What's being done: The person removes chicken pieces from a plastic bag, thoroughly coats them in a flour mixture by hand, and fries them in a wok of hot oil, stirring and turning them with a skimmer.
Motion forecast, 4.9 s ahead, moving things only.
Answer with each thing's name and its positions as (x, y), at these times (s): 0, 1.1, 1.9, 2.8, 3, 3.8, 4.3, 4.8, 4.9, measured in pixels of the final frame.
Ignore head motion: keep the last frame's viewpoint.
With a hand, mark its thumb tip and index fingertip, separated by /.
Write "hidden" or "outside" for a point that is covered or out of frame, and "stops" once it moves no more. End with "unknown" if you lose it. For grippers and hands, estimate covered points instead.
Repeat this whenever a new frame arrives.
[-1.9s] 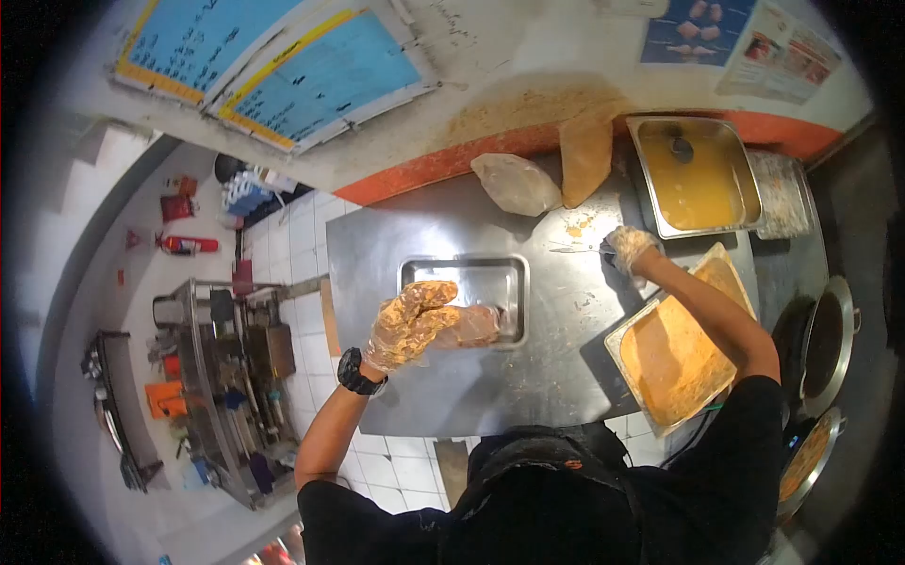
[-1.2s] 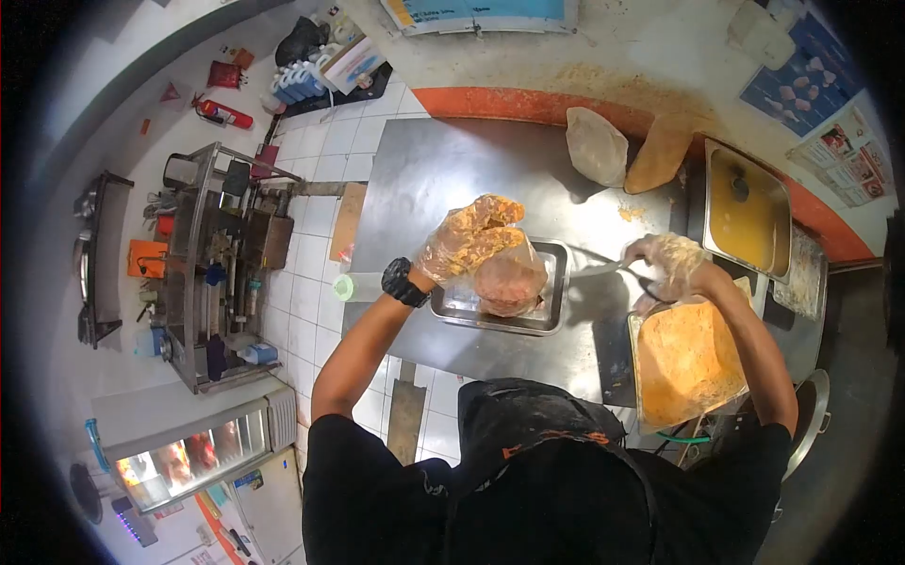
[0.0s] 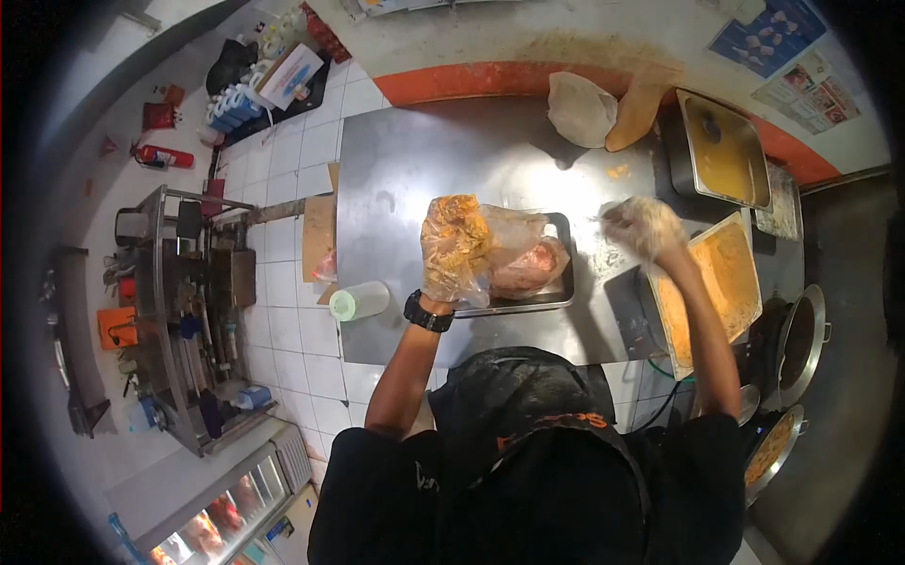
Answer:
clear plastic bag of raw chicken: (520, 260) (508, 294) (514, 295) (525, 307) (537, 302) (540, 297) (539, 302) (524, 294) (525, 295)
black-handled scissors: (600, 219) (638, 222) stops
raw chicken piece: hidden hidden hidden hidden (607, 294) (644, 472) (703, 285) stops
left hand: (484, 253)/(472, 225) (431, 290)/(422, 284) (447, 297)/(439, 288) (468, 261)/(496, 244) (481, 264)/(504, 249) (519, 281)/(518, 251) (497, 269)/(490, 243) (502, 258)/(502, 239) (504, 260)/(504, 240)
right hand: (609, 231)/(615, 222) (554, 308)/(561, 289) (539, 288)/(541, 276) (538, 318)/(548, 290) (623, 311)/(603, 289) (698, 434)/(700, 385) (614, 306)/(620, 289) (536, 316)/(546, 300) (538, 317)/(546, 300)

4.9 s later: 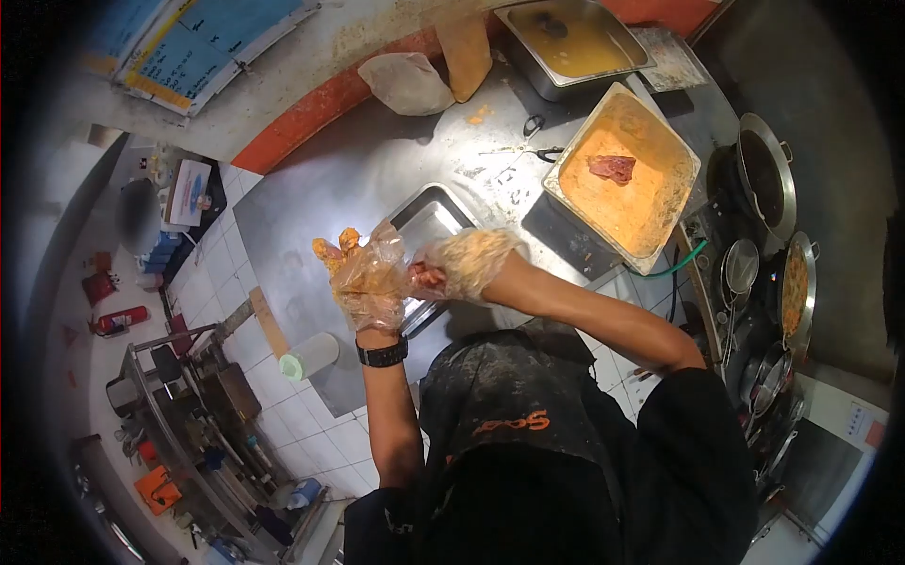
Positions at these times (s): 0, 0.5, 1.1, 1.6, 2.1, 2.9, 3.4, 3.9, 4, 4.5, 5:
clear plastic bag of raw chicken: (407, 274) (422, 270) (414, 272) (420, 273) (419, 274) (430, 276) (407, 270) (402, 272) (403, 272) (408, 271) (421, 274)
raw chicken piece: (427, 275) (621, 157) (606, 146) stops
raw chicken piece: hidden hidden hidden (454, 274) (509, 258) (708, 167) (620, 196) stops
raw chicken piece: hidden hidden hidden hidden hidden hidden hidden hidden hidden (461, 271) (634, 178)
left hand: (367, 253)/(361, 236) (380, 254)/(368, 242) (347, 247)/(361, 236) (341, 246)/(367, 228) (338, 248)/(356, 225) (331, 253)/(344, 230) (378, 255)/(373, 234) (352, 252)/(353, 233) (349, 252)/(357, 232) (335, 252)/(353, 234) (352, 254)/(361, 231)
right hand: (431, 288)/(433, 267) (580, 198)/(575, 179) (436, 276)/(437, 271) (455, 279)/(446, 265) (489, 263)/(477, 232) (697, 178)/(703, 148) (424, 288)/(422, 277) (411, 295)/(424, 280) (415, 295)/(425, 280) (450, 288)/(441, 259) (637, 190)/(633, 162)

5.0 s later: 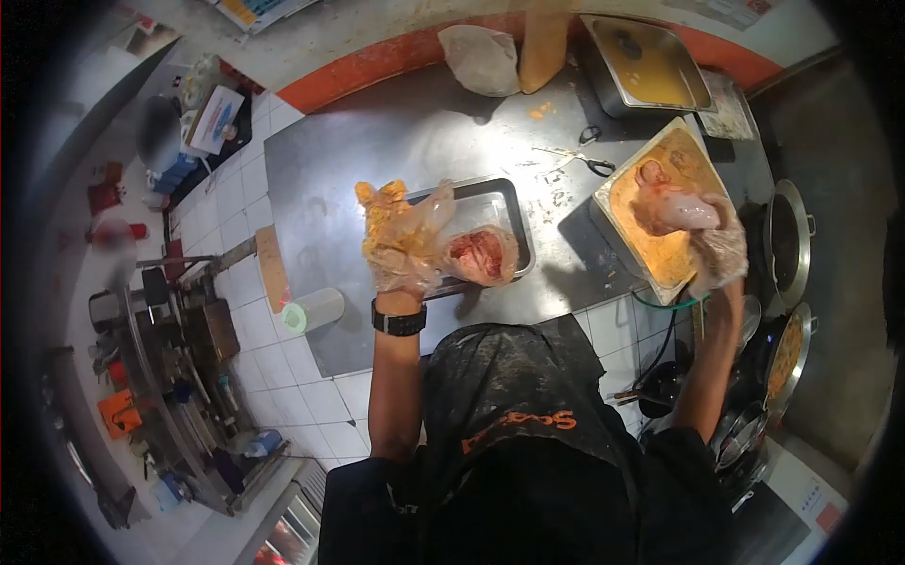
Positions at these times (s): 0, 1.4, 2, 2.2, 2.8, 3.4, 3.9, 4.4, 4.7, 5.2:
clear plastic bag of raw chicken: (467, 251) (460, 200) stops
steel pan of orange flour mixture: (667, 209) (667, 209) (652, 209) (657, 210) (636, 221) stops
raw chicken piece: (659, 225) (659, 225) (659, 225) (659, 225) (659, 225) (676, 246) hidden hidden hidden hidden
raw chicken piece: (676, 212) (649, 201) (649, 201) (649, 201) hidden hidden hidden hidden hidden hidden
left hand: (408, 214)/(419, 192) (406, 197)/(393, 178) (535, 210)/(528, 187) (648, 197)/(635, 179) (644, 193)/(629, 183) (646, 235)/(635, 214) (636, 228)/(621, 212) (636, 241)/(623, 228) (640, 216)/(627, 201) (663, 224)/(649, 203)
right hand: (690, 225)/(691, 199) (684, 238)/(685, 219) (680, 186)/(680, 175) (674, 163)/(671, 156) (646, 214)/(642, 209) (682, 188)/(676, 207) (669, 190)/(655, 192) (677, 205)/(667, 210) (681, 178)/(665, 188) (667, 216)/(656, 213)

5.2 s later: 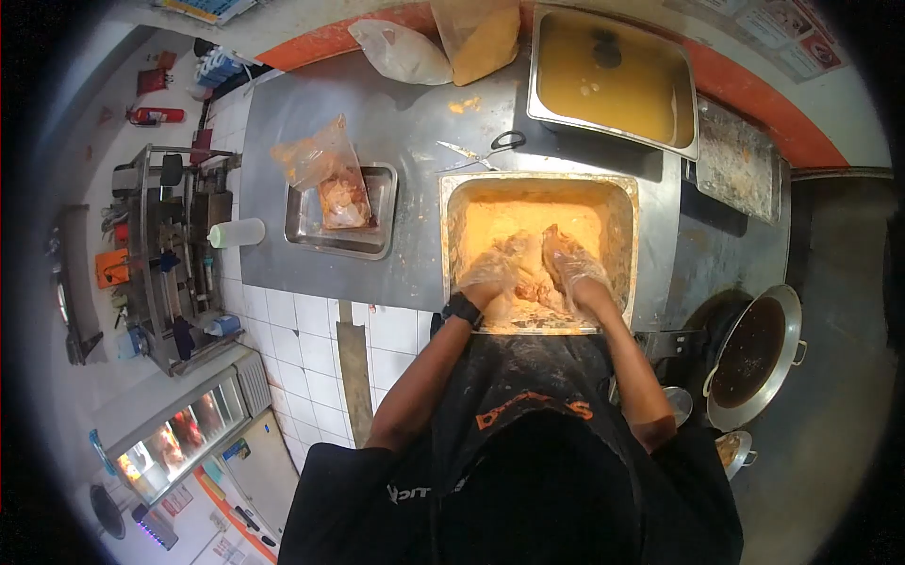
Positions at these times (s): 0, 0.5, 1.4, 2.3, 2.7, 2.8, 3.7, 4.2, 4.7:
left hand: (521, 266)/(521, 237) (509, 240)/(509, 209) (495, 243)/(492, 225) (516, 262)/(518, 255) (505, 259)/(510, 253) (510, 260)/(516, 254) (500, 254)/(523, 257) (505, 296)/(500, 290) (514, 301)/(517, 295)
right hand: (549, 260)/(556, 252) (557, 206)/(558, 200) (563, 216)/(565, 215) (546, 254)/(557, 244) (552, 253)/(562, 259) (549, 247)/(546, 251) (550, 259)/(537, 262) (561, 282)/(567, 279) (513, 301)/(518, 299)

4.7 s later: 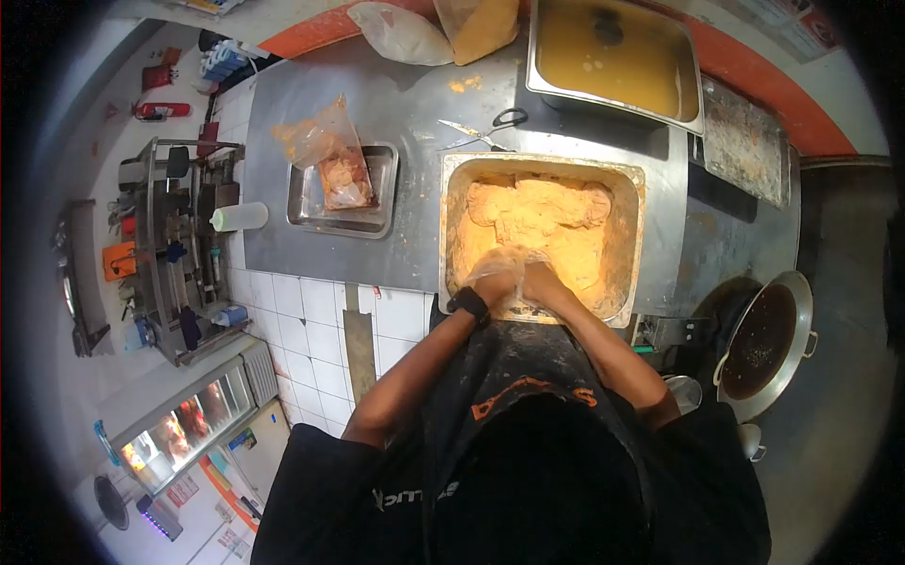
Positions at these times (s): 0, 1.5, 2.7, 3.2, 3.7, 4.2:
left hand: (518, 281)/(521, 275) (496, 203)/(500, 193) (505, 216)/(508, 206) (499, 210)/(507, 202) (510, 219)/(519, 215) (491, 212)/(504, 206)
right hand: (516, 281)/(522, 280) (562, 174)/(562, 179) (555, 198)/(559, 211) (555, 207)/(563, 227) (534, 229)/(541, 243) (535, 230)/(529, 237)

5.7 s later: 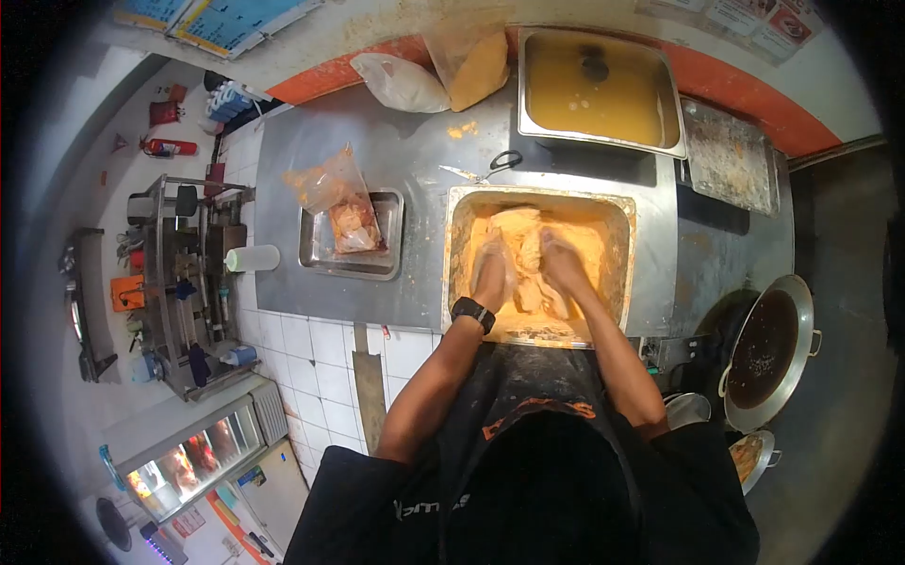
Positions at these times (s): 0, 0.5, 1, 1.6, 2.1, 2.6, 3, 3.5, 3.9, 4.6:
left hand: (500, 239)/(514, 231) (519, 249)/(515, 254) (517, 241)/(529, 242) (512, 250)/(529, 247) (493, 236)/(508, 231) (516, 234)/(521, 224) (518, 250)/(524, 240) (516, 248)/(530, 241) (518, 230)/(518, 211) (560, 317)/(562, 290)
right hand: (548, 230)/(544, 248) (547, 245)/(557, 248) (535, 225)/(541, 227) (574, 242)/(573, 252) (584, 234)/(581, 240) (556, 238)/(563, 238) (549, 256)/(556, 258) (558, 249)/(545, 251) (557, 240)/(559, 237) (603, 249)/(574, 234)

